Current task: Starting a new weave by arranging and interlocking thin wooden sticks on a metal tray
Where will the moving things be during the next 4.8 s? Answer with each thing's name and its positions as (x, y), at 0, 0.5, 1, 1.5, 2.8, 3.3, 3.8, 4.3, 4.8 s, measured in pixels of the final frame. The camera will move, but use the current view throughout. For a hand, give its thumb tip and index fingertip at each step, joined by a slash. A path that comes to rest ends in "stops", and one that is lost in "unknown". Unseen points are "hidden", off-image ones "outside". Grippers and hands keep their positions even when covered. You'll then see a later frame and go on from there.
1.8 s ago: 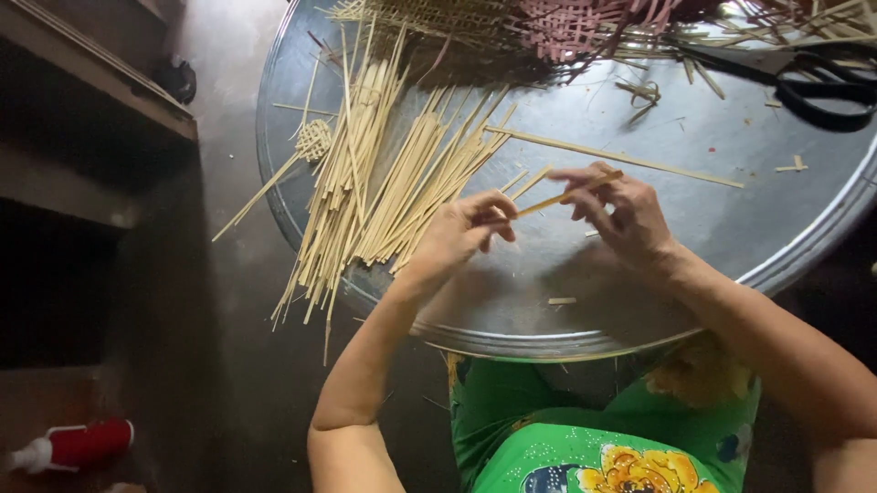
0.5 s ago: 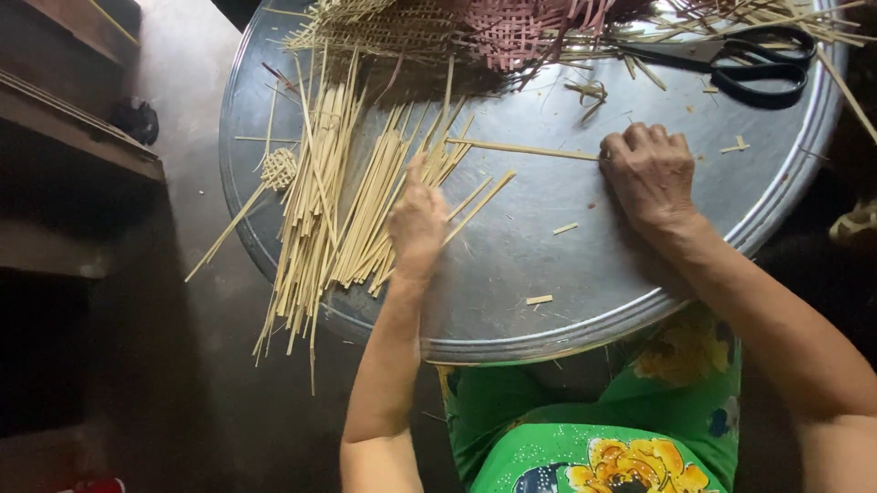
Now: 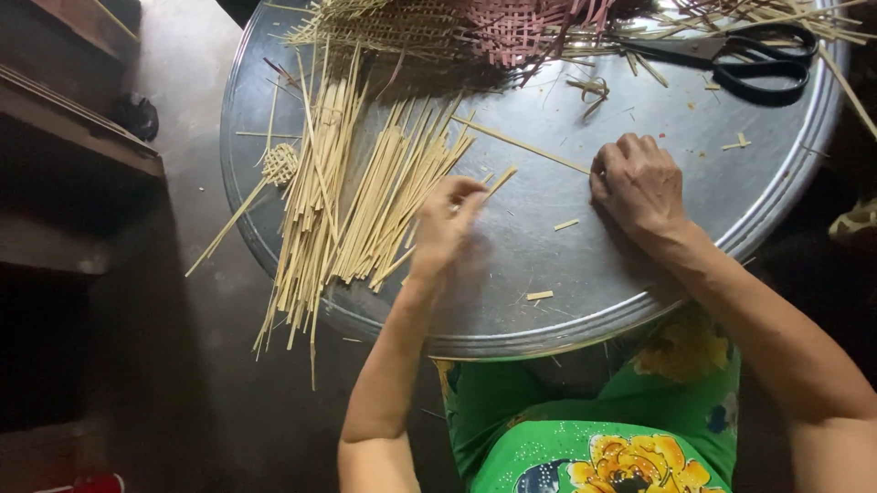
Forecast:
long thin bamboo strip: (567, 163) (566, 170) (563, 169) (542, 176) (587, 165) (539, 94) (480, 110) (508, 112) (521, 108)
left hand: (484, 197)/(482, 186) (559, 197)/(546, 170) (542, 193)/(526, 164) (565, 187)/(568, 183) (576, 236)/(588, 232) (541, 197)/(547, 173) (519, 181)/(520, 185) (530, 187)/(530, 193) (541, 196)/(542, 194)
right hand: (599, 170)/(606, 170) (589, 186)/(604, 178) (579, 167)/(585, 167) (560, 207)/(564, 194) (672, 121)/(642, 100) (586, 201)/(573, 193) (540, 232)/(535, 226) (537, 234)/(533, 233) (552, 231)/(555, 227)

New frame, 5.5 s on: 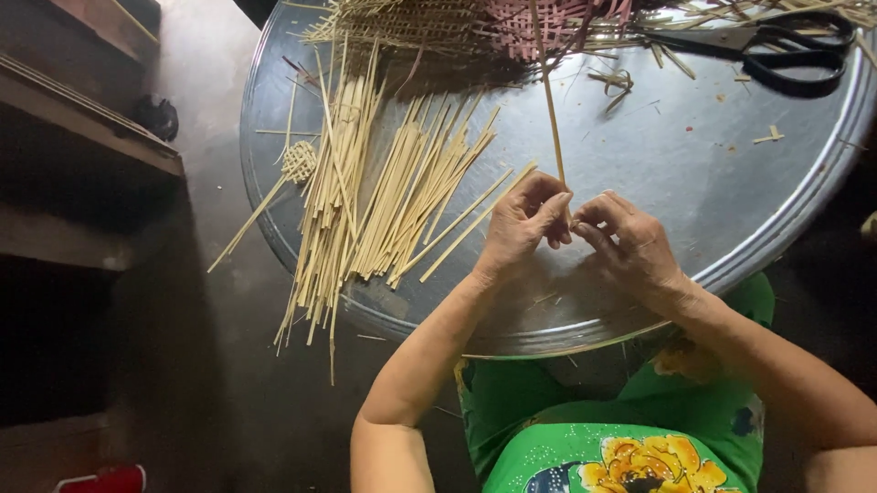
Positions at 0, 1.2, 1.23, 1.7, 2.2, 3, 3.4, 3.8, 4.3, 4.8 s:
long thin bamboo strip: (551, 107) (529, 99) (529, 99) (549, 84) (496, 92) (528, 87) (523, 88) (519, 91) (556, 96) (514, 92)
left hand: (570, 196)/(567, 199) (568, 193)/(568, 195) (570, 195)/(569, 196) (592, 213)/(585, 202) (585, 205)/(576, 196) (586, 202)/(577, 196) (583, 203)/(576, 200) (579, 200)/(574, 201) (578, 205)/(572, 206) (569, 193)/(566, 194)
right hand: (578, 226)/(579, 224) (577, 230)/(575, 219) (578, 229)/(576, 218) (586, 222)/(586, 220) (581, 219)/(587, 208) (581, 223)/(583, 223) (582, 219)/(587, 220) (585, 220)/(584, 218) (605, 207)/(601, 210) (577, 230)/(583, 216)

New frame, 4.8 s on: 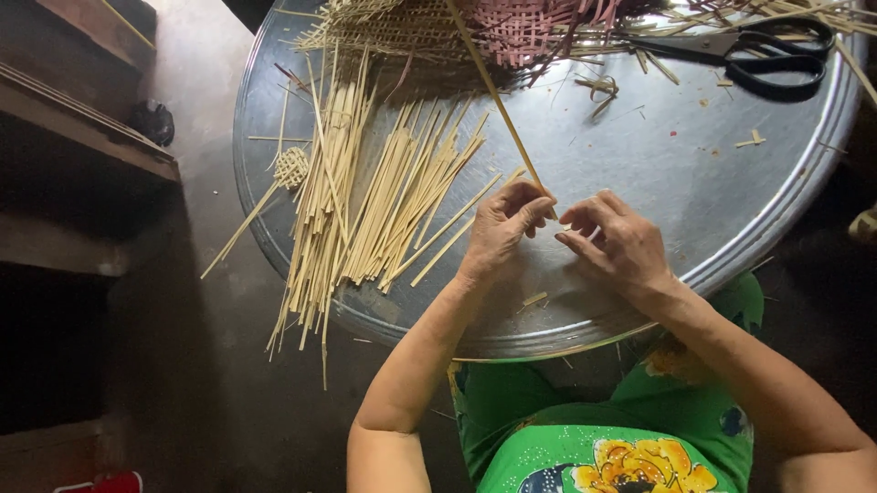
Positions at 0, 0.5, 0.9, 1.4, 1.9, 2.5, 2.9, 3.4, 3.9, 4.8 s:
long thin bamboo strip: (497, 100) (520, 106) (560, 110) (518, 102) (506, 99) (500, 104) (535, 112) (544, 146) (536, 164) (521, 163)
short flat bamboo offcut: (534, 299) (534, 299) (534, 299) (534, 299) (511, 380) (499, 399) stops
left hand: (552, 199)/(550, 199) (566, 214)/(560, 217) (570, 220)/(565, 222) (549, 200)/(545, 206) (542, 194)/(539, 202) (537, 189)/(535, 191) (556, 201)/(555, 197) (554, 229)/(550, 229) (554, 284)/(558, 281) (547, 285)/(570, 269)
right hand: (563, 235)/(568, 221) (579, 221)/(575, 227) (609, 202)/(608, 209) (562, 342)/(563, 322) (539, 384)/(527, 358) (535, 356)/(516, 307) (570, 177)/(566, 155) (546, 182)/(553, 185) (545, 201)/(550, 199) (548, 218)/(537, 200)

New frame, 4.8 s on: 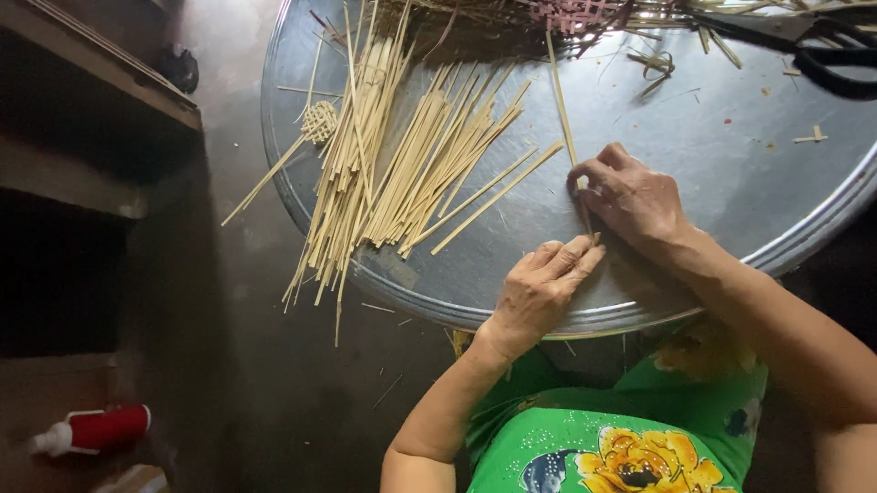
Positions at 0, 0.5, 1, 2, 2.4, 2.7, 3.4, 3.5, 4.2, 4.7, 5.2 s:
long thin bamboo strip: (567, 134) (577, 138) (578, 128) (594, 153) (596, 153) (539, 149) (549, 158) (556, 159) (578, 161) stops
flat bamboo strip: (496, 199) (496, 199) (484, 205) (472, 186) (476, 183) (481, 183) (624, 252) (622, 258) (624, 255) stops
thin bamboo strip: (470, 200) (470, 200) (470, 200) (472, 186) (473, 181) stops
left hand: (580, 262)/(607, 248) (575, 268)/(597, 253) (573, 262)/(591, 250) (619, 262)/(603, 252) (618, 259)/(604, 250) (604, 263)/(595, 237) (586, 255)/(588, 251) (586, 255)/(589, 251) (589, 253)/(590, 244) (581, 253)/(589, 253) (578, 264)/(592, 269)
right hand: (585, 196)/(576, 175) (580, 190)/(581, 184) (530, 176)/(528, 171) (529, 194)/(529, 178) (528, 178)/(528, 181) (530, 167)/(535, 180) (641, 256)/(622, 246) (647, 265)/(625, 252) (634, 271)/(608, 250) (619, 272)/(592, 254) (619, 278)/(592, 261)

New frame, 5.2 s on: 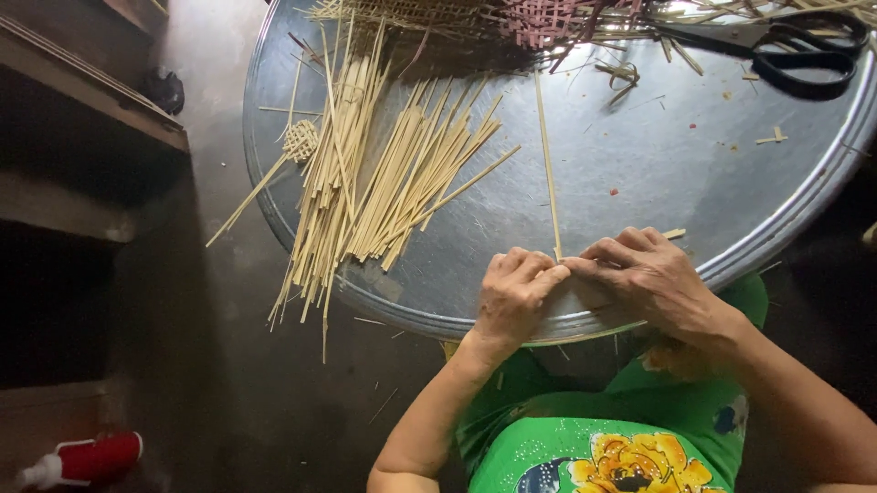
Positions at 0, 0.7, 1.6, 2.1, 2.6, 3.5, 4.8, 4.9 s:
long thin bamboo strip: (548, 167) (552, 168) (553, 168) (555, 169) (559, 166) (570, 172) (552, 172) (558, 171)
right hand: (595, 282)/(568, 267) (597, 282)/(564, 259) (596, 277)/(570, 268) (592, 274)/(573, 262) (584, 266)/(579, 264) (607, 268)/(612, 261) (587, 277)/(578, 267) (586, 277)/(577, 268)

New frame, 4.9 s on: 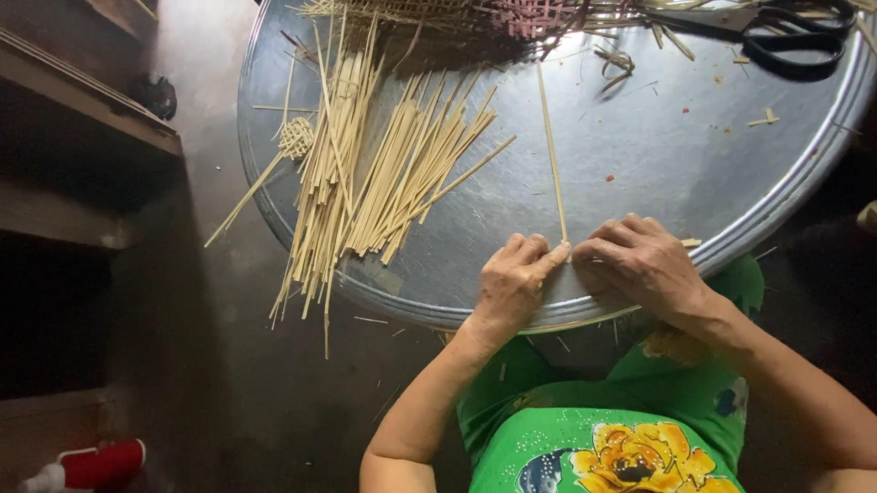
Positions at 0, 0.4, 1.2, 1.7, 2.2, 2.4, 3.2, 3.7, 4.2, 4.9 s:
left hand: (553, 257)/(571, 251) (551, 259)/(573, 249) (564, 263)/(568, 234) (567, 259)/(567, 256) (568, 261)/(565, 257) (566, 262)/(565, 258) (565, 259)/(569, 255) (570, 254)/(564, 254) stops
right hand: (584, 263)/(574, 255) (583, 258)/(572, 246) (584, 258)/(576, 249) (584, 260)/(578, 255) (584, 259)/(587, 257) (582, 260)/(587, 254) (584, 262)/(581, 256) (581, 272)/(586, 272) (582, 266)/(578, 258) (582, 264)/(585, 258)

